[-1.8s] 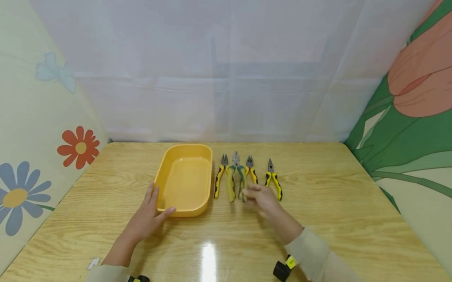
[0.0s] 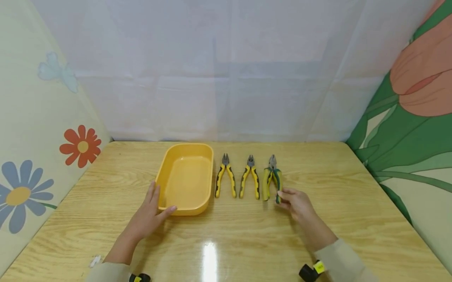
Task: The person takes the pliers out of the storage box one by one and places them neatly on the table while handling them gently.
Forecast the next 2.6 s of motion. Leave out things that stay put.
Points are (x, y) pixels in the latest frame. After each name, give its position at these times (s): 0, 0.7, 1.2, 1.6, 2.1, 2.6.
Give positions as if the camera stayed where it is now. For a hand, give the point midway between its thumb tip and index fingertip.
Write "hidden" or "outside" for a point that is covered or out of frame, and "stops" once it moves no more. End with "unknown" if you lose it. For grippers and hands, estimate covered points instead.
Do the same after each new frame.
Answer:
green-handled pliers: (273, 172) (285, 174) (293, 176) stops
right hand: (280, 193) (294, 194) (301, 196) (305, 196) stops

